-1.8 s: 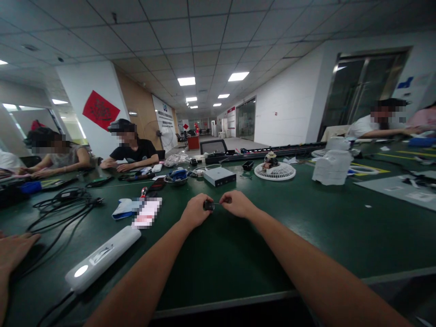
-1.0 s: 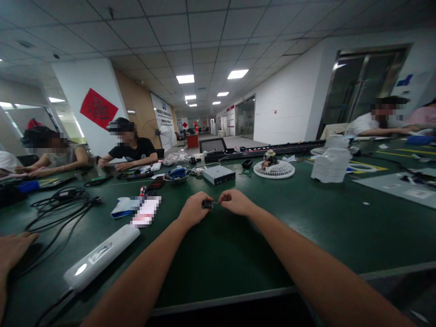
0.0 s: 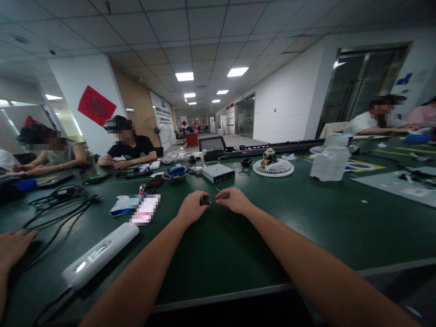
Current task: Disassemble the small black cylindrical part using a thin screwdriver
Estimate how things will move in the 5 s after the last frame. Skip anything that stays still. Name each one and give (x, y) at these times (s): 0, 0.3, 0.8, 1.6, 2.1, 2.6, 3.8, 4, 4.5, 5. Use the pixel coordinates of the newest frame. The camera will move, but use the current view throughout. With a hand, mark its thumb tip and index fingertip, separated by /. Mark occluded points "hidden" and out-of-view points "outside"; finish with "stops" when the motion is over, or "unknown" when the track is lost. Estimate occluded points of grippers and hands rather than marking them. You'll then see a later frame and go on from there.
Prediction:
thin screwdriver: (221, 193) (221, 194) (221, 196) (220, 197) (220, 202) (219, 200) (220, 193) stops

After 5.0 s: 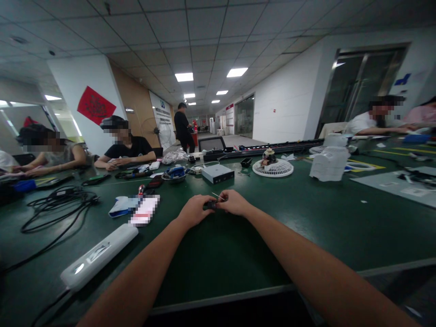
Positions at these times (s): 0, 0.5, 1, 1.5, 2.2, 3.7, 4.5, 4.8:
left hand: (213, 212)/(216, 202) (208, 207)/(208, 199) (207, 208)/(211, 200) (207, 205)/(209, 199) (210, 209)/(210, 201) (212, 209)/(212, 202) stops

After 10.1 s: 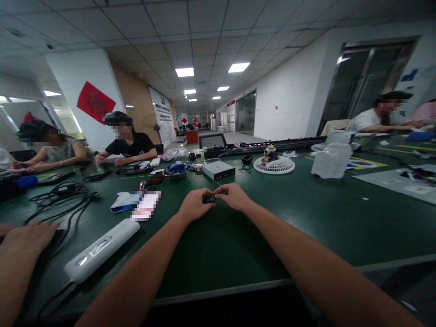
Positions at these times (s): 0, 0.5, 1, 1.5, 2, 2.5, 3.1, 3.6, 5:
thin screwdriver: (218, 189) (220, 190) (220, 194) (217, 191) (219, 197) (219, 199) (218, 198) (220, 188) (218, 191)
right hand: (217, 197)/(213, 195) (216, 200)/(216, 198) (216, 202)/(217, 199) (216, 196)/(216, 194) (221, 200)/(219, 200) (222, 201)/(219, 201) (215, 205)/(219, 205) (215, 194)/(213, 195) (217, 196)/(216, 194)

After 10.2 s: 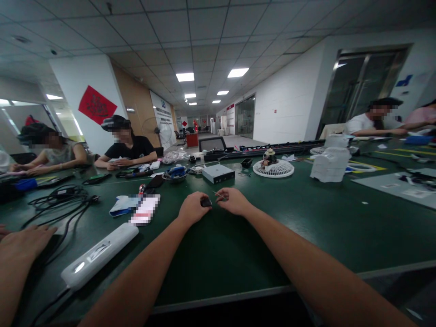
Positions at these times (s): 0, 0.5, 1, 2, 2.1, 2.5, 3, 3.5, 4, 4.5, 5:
left hand: (210, 208)/(208, 199) (214, 210)/(215, 201) (215, 212)/(218, 202) (209, 207)/(213, 199) (209, 207)/(213, 200) (206, 205)/(207, 197) (212, 206)/(213, 197) (214, 210)/(218, 201) (209, 206)/(209, 197) stops

